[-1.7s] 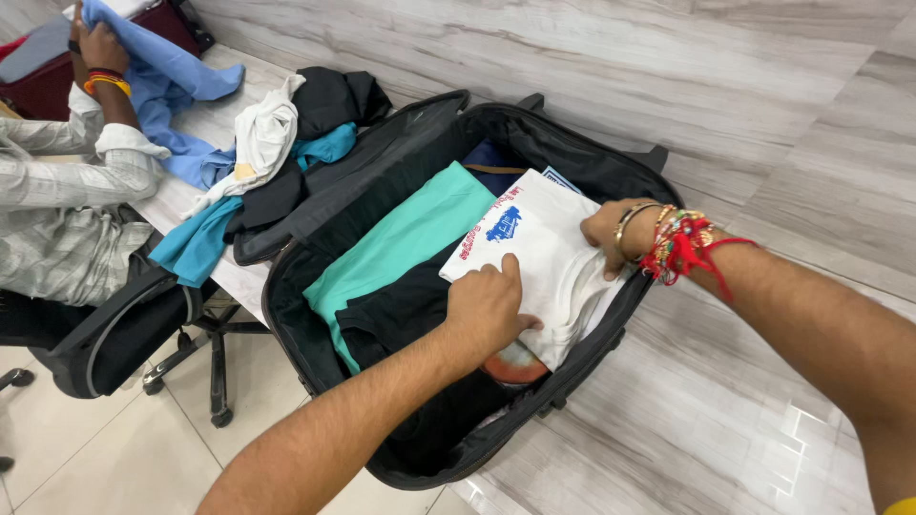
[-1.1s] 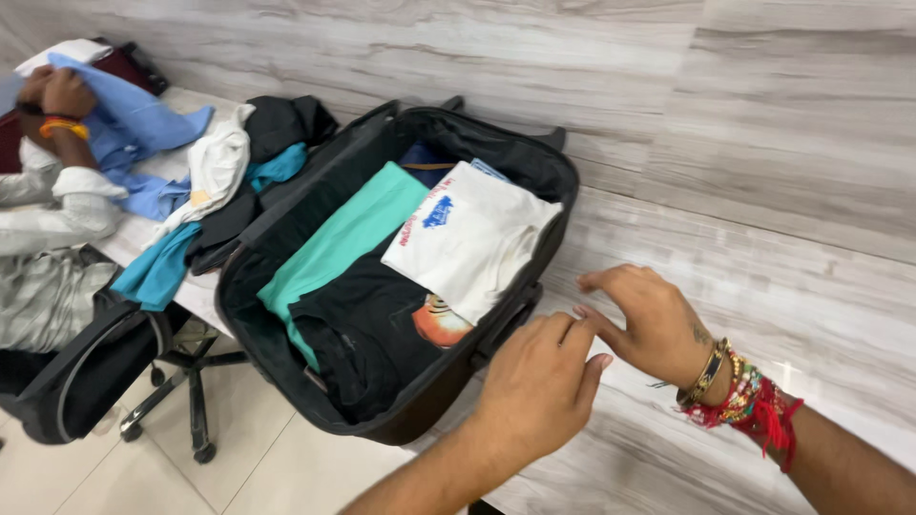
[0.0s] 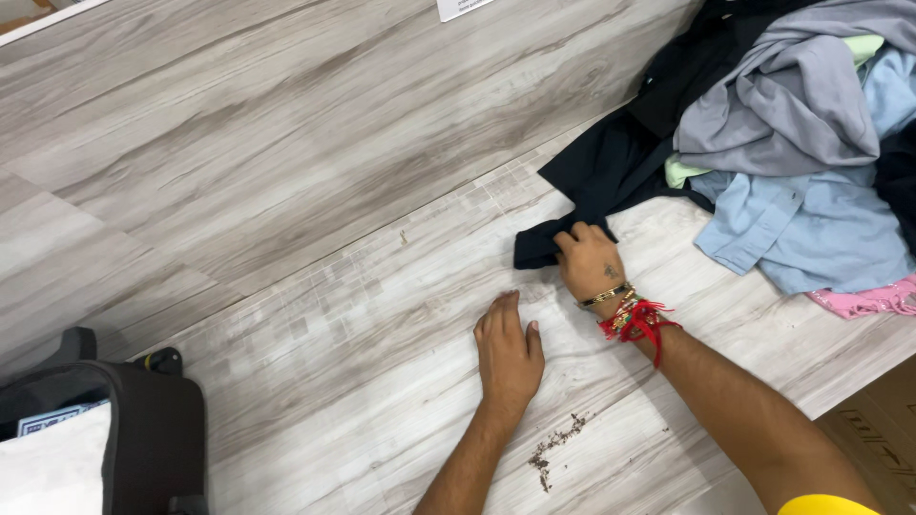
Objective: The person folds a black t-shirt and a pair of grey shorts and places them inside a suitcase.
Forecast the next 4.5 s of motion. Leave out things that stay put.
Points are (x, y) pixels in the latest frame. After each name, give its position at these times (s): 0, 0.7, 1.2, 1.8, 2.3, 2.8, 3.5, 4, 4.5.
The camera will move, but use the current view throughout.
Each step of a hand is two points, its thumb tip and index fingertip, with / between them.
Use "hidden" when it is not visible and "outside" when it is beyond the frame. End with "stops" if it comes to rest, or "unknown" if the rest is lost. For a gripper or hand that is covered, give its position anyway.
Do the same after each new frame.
black t-shirt: (608, 193) (563, 208) (407, 358) (369, 344) (328, 388) (352, 407) outside (380, 313) (414, 356)
left hand: (534, 322)/(516, 290) (513, 346)/(526, 293) (434, 399)/(406, 349) (390, 355)/(376, 307) (403, 365)/(395, 331) (344, 372)/(343, 359) outside (173, 243)/(147, 234) (381, 441)/(363, 391)
right hand: (559, 257)/(556, 243) (521, 277)/(530, 266) outside (490, 324)/(492, 310) (421, 309)/(402, 327) (443, 355)/(434, 337) (687, 416)/(652, 358) (416, 128)/(397, 97) (493, 370)/(483, 352)

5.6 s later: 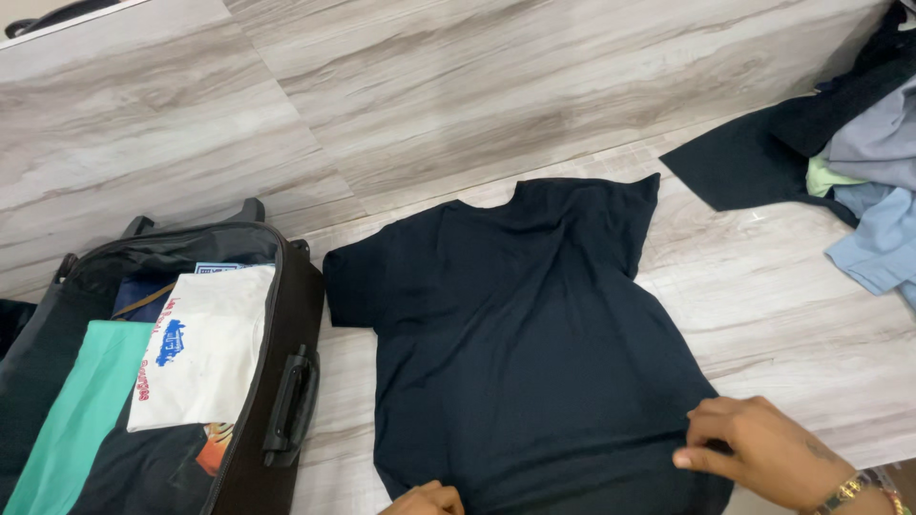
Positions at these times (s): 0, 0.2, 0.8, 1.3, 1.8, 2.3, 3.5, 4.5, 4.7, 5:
black t-shirt: (522, 351) (534, 340) (514, 288) (510, 311) (577, 311) (583, 335) (548, 329) (530, 328) (518, 320) (516, 305)
left hand: (471, 507)/(476, 503) (464, 391)/(472, 382) (452, 222)/(409, 202) (440, 357)/(418, 315) (628, 409)/(589, 369) (470, 356)/(421, 317) (467, 269)/(422, 237) (434, 414)/(401, 378) (402, 460)/(371, 435) (364, 511)/outside
right hand: (669, 446)/(692, 440) (630, 321)/(640, 303) (527, 197)/(542, 170) (575, 321)/(578, 274) (605, 219)/(599, 191) (606, 283)/(625, 239) (611, 217)/(624, 175) (739, 348)/(745, 322) (758, 339)/(771, 339) (750, 315)/(810, 315)

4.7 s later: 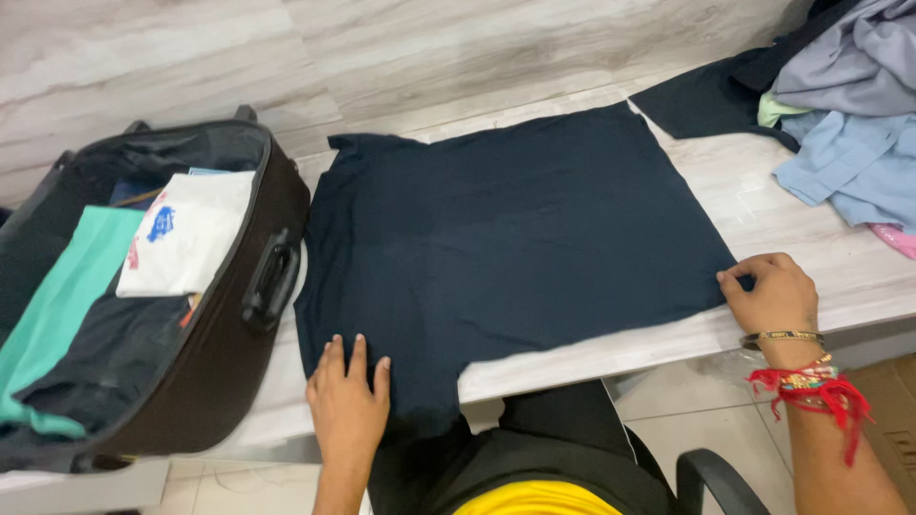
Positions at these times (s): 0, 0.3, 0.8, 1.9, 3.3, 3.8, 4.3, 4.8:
black t-shirt: (501, 250) (499, 230) (519, 254) (520, 254) (537, 249) (522, 244) (545, 251) (553, 274)
left hand: (384, 361)/(357, 338) (345, 403)/(276, 402) (358, 437)/(330, 417) (368, 277)/(361, 264) (373, 230)/(350, 211) (360, 324)/(334, 310) (397, 241)/(393, 230) (404, 200)/(395, 171)
right hand: (720, 277)/(732, 279) (713, 254)/(767, 255) (758, 282)/(784, 273) (712, 220)/(738, 207) (728, 245)/(731, 222) (602, 268)/(603, 224) (665, 173)/(665, 156) (645, 175)/(650, 158)

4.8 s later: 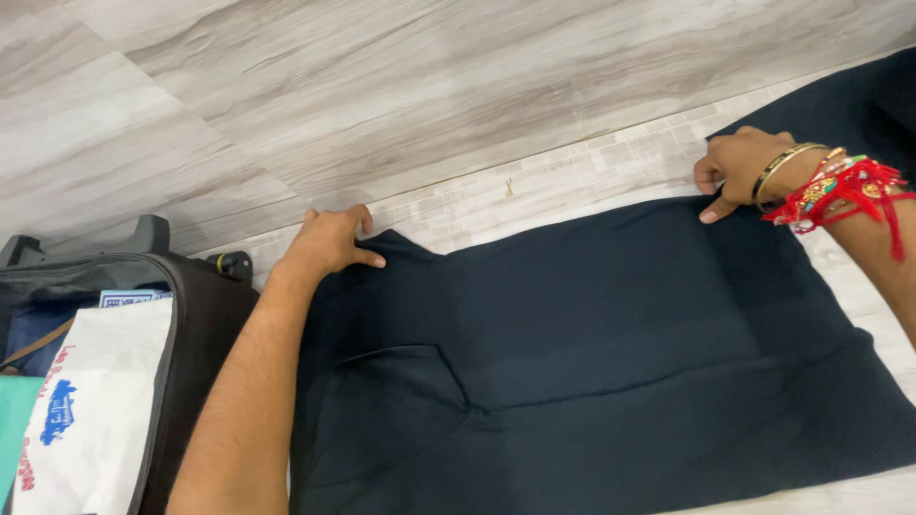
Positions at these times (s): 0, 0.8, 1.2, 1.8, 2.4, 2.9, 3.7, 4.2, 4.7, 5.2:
black t-shirt: (580, 365) (561, 395) (566, 397) (570, 453) (563, 426) (570, 388) (526, 388) (615, 406) (554, 417) (541, 405)
left hand: (381, 266)/(367, 224) (325, 489)/(330, 430) (359, 495)/(349, 455) outside (407, 500)/(397, 458) (472, 438)/(405, 386) (793, 306)/(779, 253) (784, 281)/(800, 250) (552, 316)/(588, 317) (681, 316)/(721, 259)
right hand: (706, 223)/(712, 195) (829, 329)/(827, 325) (731, 345)/(746, 307) (680, 367)/(674, 313) (750, 329)/(767, 284) outside (853, 418)/outside outside outside/(682, 488) (735, 444)/(776, 429)

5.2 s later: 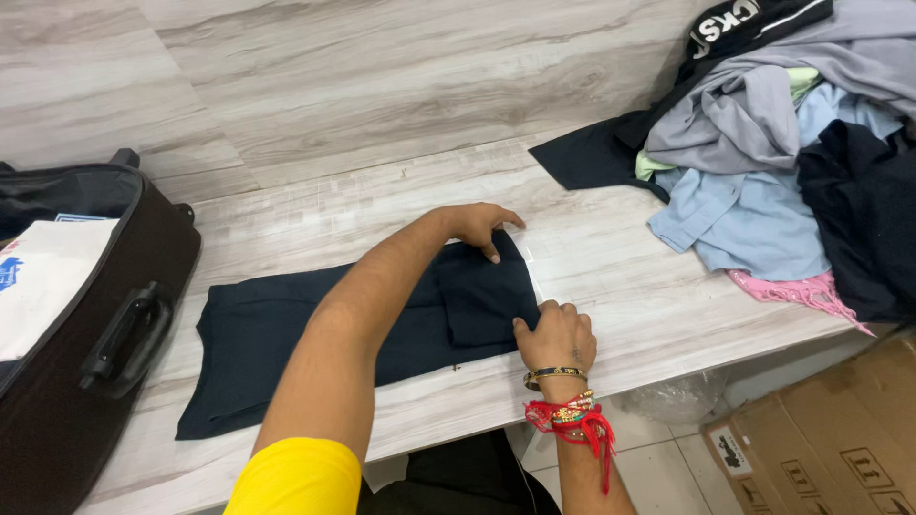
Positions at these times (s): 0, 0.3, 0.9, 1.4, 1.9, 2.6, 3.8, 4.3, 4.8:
black t-shirt: (401, 322) (444, 321) (391, 323) (397, 312) (383, 352) (383, 376) (324, 338) outside outside
left hand: (497, 260)/(522, 225) (541, 241)/(547, 225) (262, 284)/(304, 278) (407, 294)/(367, 263) (347, 334)/(364, 310) (326, 438)/(344, 408) (225, 321)/(233, 298) outside (38, 304)/outside
right hand: (516, 324)/(544, 317) (583, 299)/(608, 292) (310, 422)/(306, 375) (408, 291)/(413, 248) (423, 415)/(443, 376) (479, 416)/(443, 401) (342, 290)/(356, 276) outside/(9, 206) outside

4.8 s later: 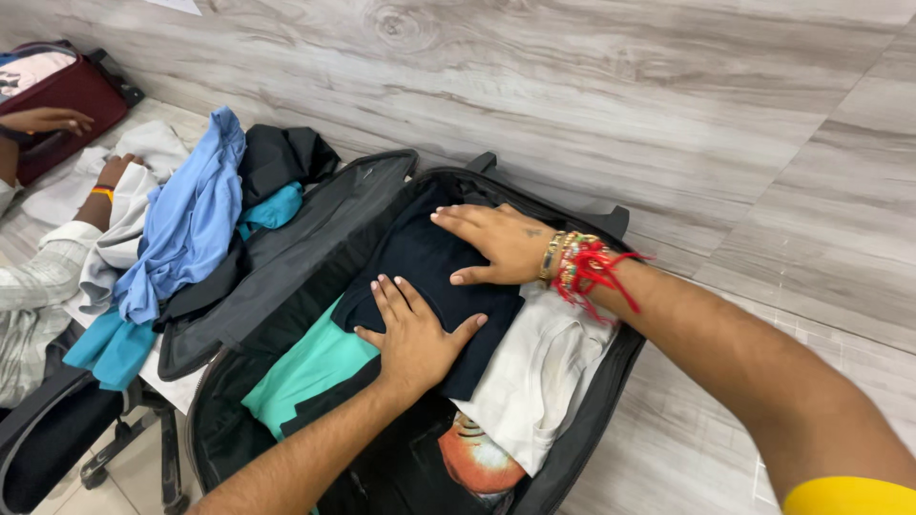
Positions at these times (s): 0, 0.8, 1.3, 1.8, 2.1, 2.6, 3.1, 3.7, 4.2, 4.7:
black t-shirt: (437, 279) (417, 282) (428, 260) (428, 260) (428, 260) (428, 260) (428, 260) hidden hidden hidden
left hand: (483, 319)/(395, 281) (472, 326)/(395, 279) (466, 310)/(384, 275) (471, 308)/(391, 271) (468, 313)/(395, 274) outside outside outside outside outside
right hand: (456, 282)/(439, 222) (450, 289)/(454, 241) (517, 311)/(512, 267) (533, 323)/(538, 294) (577, 300)/(578, 273) outside outside outside outside outside

